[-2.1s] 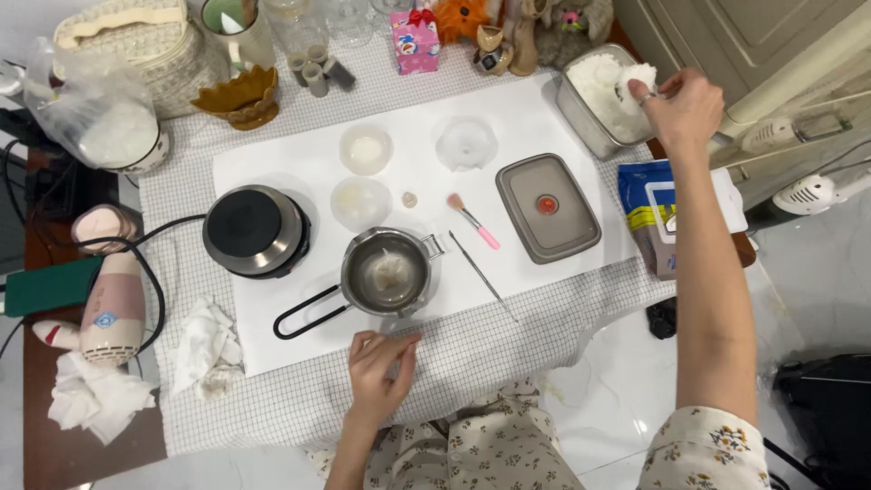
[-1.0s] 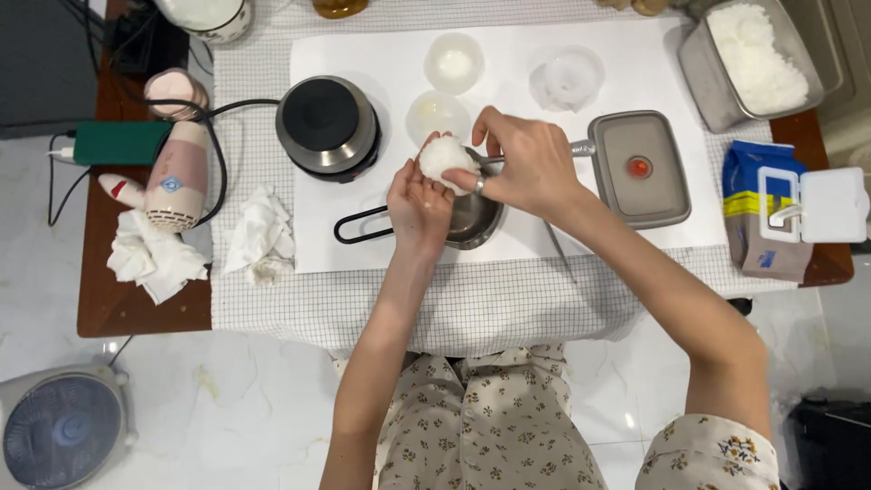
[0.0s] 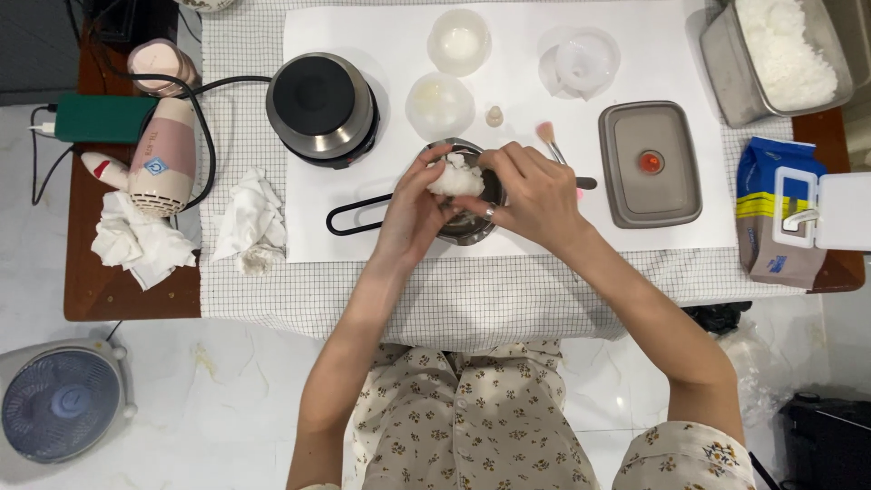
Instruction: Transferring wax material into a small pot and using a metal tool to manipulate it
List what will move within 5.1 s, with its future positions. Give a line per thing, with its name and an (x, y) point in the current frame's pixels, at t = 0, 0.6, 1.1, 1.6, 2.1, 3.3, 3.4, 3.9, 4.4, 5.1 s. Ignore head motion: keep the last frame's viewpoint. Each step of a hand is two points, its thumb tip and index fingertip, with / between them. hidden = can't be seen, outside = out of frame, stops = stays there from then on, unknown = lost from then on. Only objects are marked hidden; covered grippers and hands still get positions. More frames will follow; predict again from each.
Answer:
white wax lump: (456, 177) (440, 178) (452, 187) (461, 179) (456, 182) (477, 192) (477, 190) (469, 175) (462, 174) (461, 175)
metal spoon: (533, 180) (531, 167) (552, 130) (650, 178) (630, 165) (649, 178) (651, 180) (664, 155) (662, 145) (662, 145)
gray container lid with orange valve: (651, 163) (651, 163) (651, 163) (651, 163) (651, 163) (651, 163) (651, 163) (651, 163) (653, 157) (663, 82)
left hand: (441, 163)/(449, 145) (451, 176)/(465, 137) (478, 195)/(465, 161) (480, 166)/(473, 158) (444, 135)/(473, 157) (492, 213)/(489, 166) (477, 209)/(483, 169) (480, 170)/(488, 157) (483, 176)/(472, 162) (478, 174)/(467, 170)
right hand: (457, 191)/(481, 162) (488, 162)/(489, 150) (551, 125)/(549, 125) (646, 120)/(658, 118) (618, 96)/(624, 99) (654, 190)/(676, 178) (655, 190)/(665, 191) (671, 178)/(684, 154) (598, 191)/(677, 152) (617, 113)/(676, 88)

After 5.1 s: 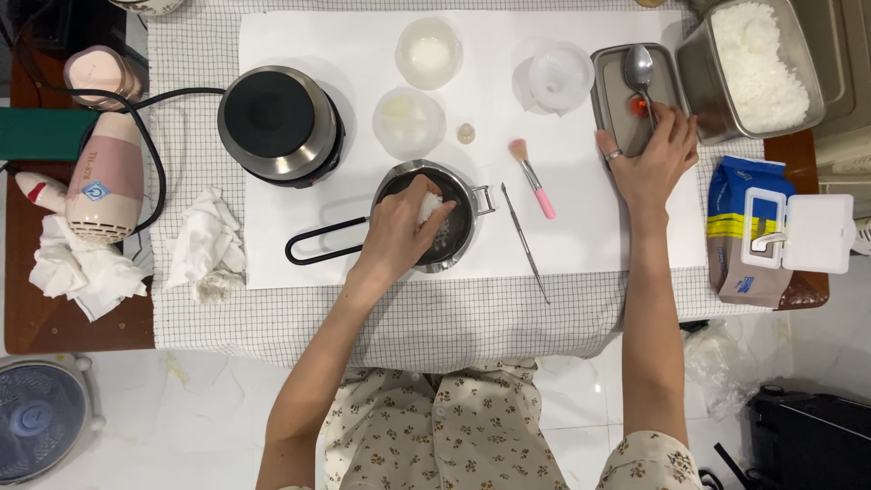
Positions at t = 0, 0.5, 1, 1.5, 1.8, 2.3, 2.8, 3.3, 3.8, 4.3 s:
white wax lump: (430, 207) (431, 210) (438, 206) (443, 212) (440, 215) (438, 212) (435, 209) (438, 204) (452, 217) (461, 207)
metal spoon: (645, 93) (659, 104) (615, 200) (656, 180) (620, 201) stops
gray container lid with orange valve: (640, 103) (645, 108) (645, 108) (645, 108) (645, 108) (656, 91) (779, 63) (778, 59) (752, 68) (791, 32)
left hand: (448, 206)/(437, 201) (450, 200)/(438, 199) (430, 189)/(458, 186) (470, 228)/(451, 191) (466, 236)/(444, 203) (470, 225)/(452, 192) (457, 221)/(450, 191) (448, 203)/(454, 187) (462, 219)/(467, 202) (467, 207)/(473, 190)
right hand: (593, 133)/(652, 110) (669, 128)/(668, 116) (632, 225)/(635, 213) (658, 205)/(669, 195) (635, 208)/(642, 211) (658, 148)/(662, 146) outside/(839, 99) (849, 120)/(828, 121) (833, 109)/(815, 117) (863, 84)/(846, 82)

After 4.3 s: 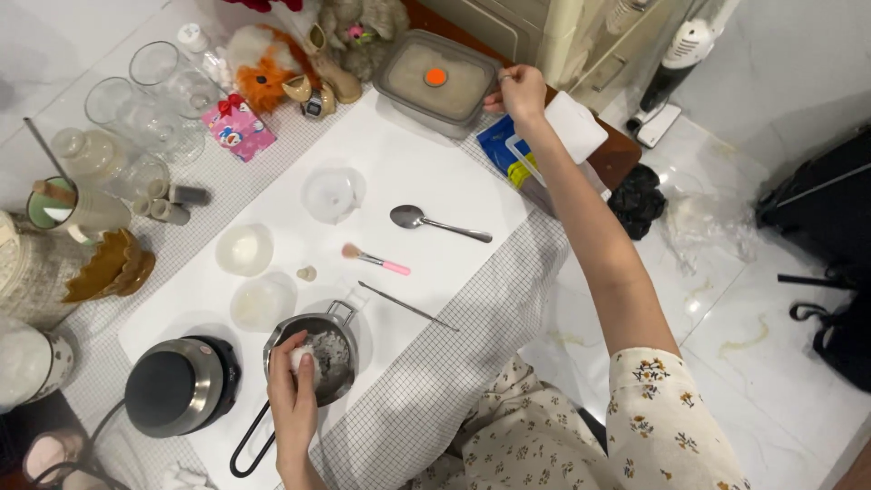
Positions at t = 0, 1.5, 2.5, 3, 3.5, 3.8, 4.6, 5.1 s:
white wax lump: (301, 358) (297, 365) (248, 366) (242, 387) (232, 406) (214, 422) (224, 419) (232, 417)
gray container lid with orange valve: (435, 78) (443, 96) (341, 182) stops
thin metal sculpting tool: (408, 306) (408, 306) (400, 307) (369, 282) (353, 416) (335, 436) (338, 410) (356, 412)
left hand: (302, 356)/(305, 336) (303, 362)/(307, 340) (280, 348)/(273, 347) (216, 360)/(251, 358) (181, 388)/(244, 369) (167, 414)/(222, 386) (194, 403)/(219, 383) (200, 394)/(238, 384)
right hand: (502, 72)/(495, 76) (431, 120)/(446, 77) (374, 324)/(388, 313) (340, 322)/(334, 309) (304, 445)/(306, 431) (269, 461)/(265, 454) (272, 428)/(265, 418) (285, 434)/(289, 424)

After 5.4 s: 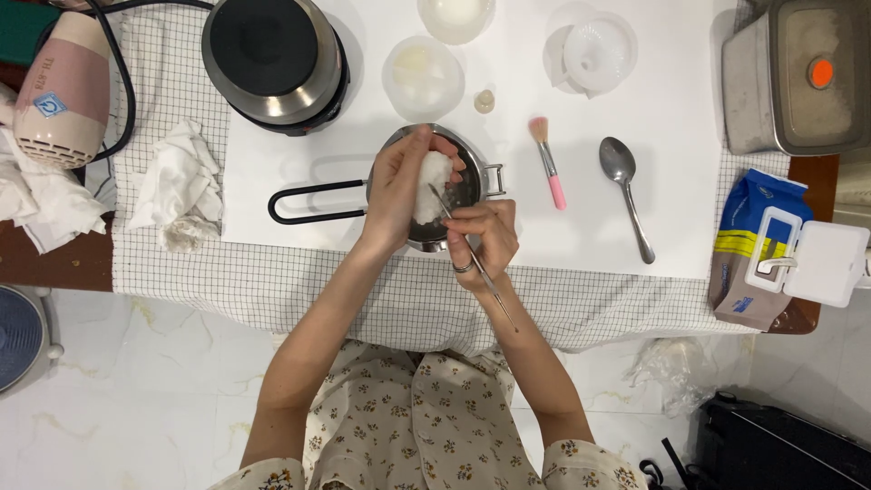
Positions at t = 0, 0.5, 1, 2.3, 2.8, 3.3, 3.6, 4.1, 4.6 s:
thin metal sculpting tool: (474, 259) (478, 265) (467, 267) (489, 242) (461, 244) (453, 231) (456, 228) (466, 227) (462, 237)
left hand: (427, 128)/(456, 153) (438, 137)/(443, 141) (431, 134)/(446, 164) (417, 147)/(428, 123) (424, 151)/(428, 154) (398, 133)/(419, 155) (395, 133)/(417, 157) (403, 144)/(425, 151) (417, 160)/(438, 148)
right hand: (450, 234)/(447, 226) (454, 236)/(448, 228) (448, 245)/(439, 237) (472, 229)/(461, 193) (417, 229)/(446, 191) (432, 198)/(445, 198) (424, 203)/(445, 198) (428, 207)/(438, 180) (413, 219)/(437, 179)

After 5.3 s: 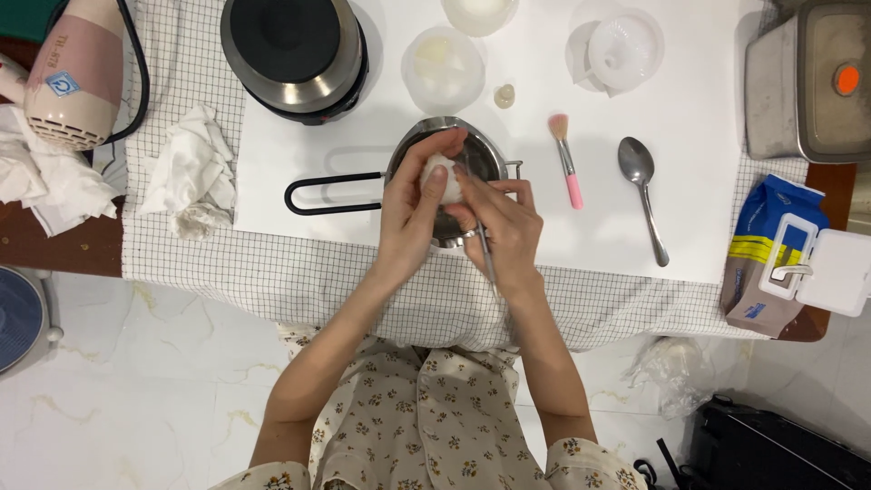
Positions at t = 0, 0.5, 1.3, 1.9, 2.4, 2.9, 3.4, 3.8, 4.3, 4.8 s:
white wax lump: (442, 181) (460, 197) (448, 177) (428, 170) (422, 180) (427, 186) (432, 182) (437, 186) (429, 175) (435, 181)
thin metal sculpting tool: (483, 242) (502, 263) (487, 245) (498, 249) (528, 237) (562, 266) (508, 268) (468, 269) (473, 273) (468, 278)
left hand: (443, 165)/(455, 130) (379, 142)/(462, 122) (405, 154)/(438, 96) (418, 174)/(424, 125) (401, 133)/(450, 145) (413, 135)/(455, 154) (423, 129)/(458, 150) (430, 129)/(465, 149) (417, 122)/(456, 138) (430, 133)/(463, 163)
right hand: (447, 204)/(452, 176) (474, 220)/(474, 188) (463, 196)/(470, 175) (468, 198)/(468, 186) (509, 206)/(513, 189) (534, 266)/(507, 230) (491, 257)/(484, 253) (467, 266)/(450, 260) (466, 274)/(468, 247) (456, 269)/(448, 245)

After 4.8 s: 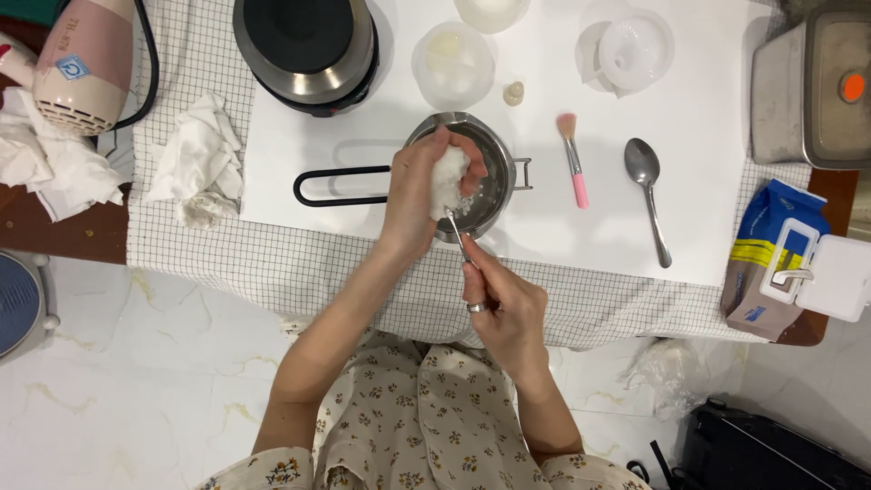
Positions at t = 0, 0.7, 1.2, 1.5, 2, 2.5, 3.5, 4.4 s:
white wax lump: (448, 178) (434, 162) (449, 167) (454, 168) (454, 167) (440, 159) (454, 168) (442, 161)
left hand: (444, 130)/(476, 160) (422, 109)/(456, 135) (448, 117)/(478, 142) (444, 120)/(479, 145) (442, 119)/(478, 144) (430, 104)/(465, 134) (450, 124)/(481, 155) (427, 106)/(466, 131)
right hand: (466, 266)/(458, 243) (468, 238)/(452, 217) (469, 258)/(459, 233) (470, 256)/(461, 230) (469, 245)/(458, 222) (475, 252)/(465, 226) (467, 243)/(458, 221) (471, 237)/(459, 218)

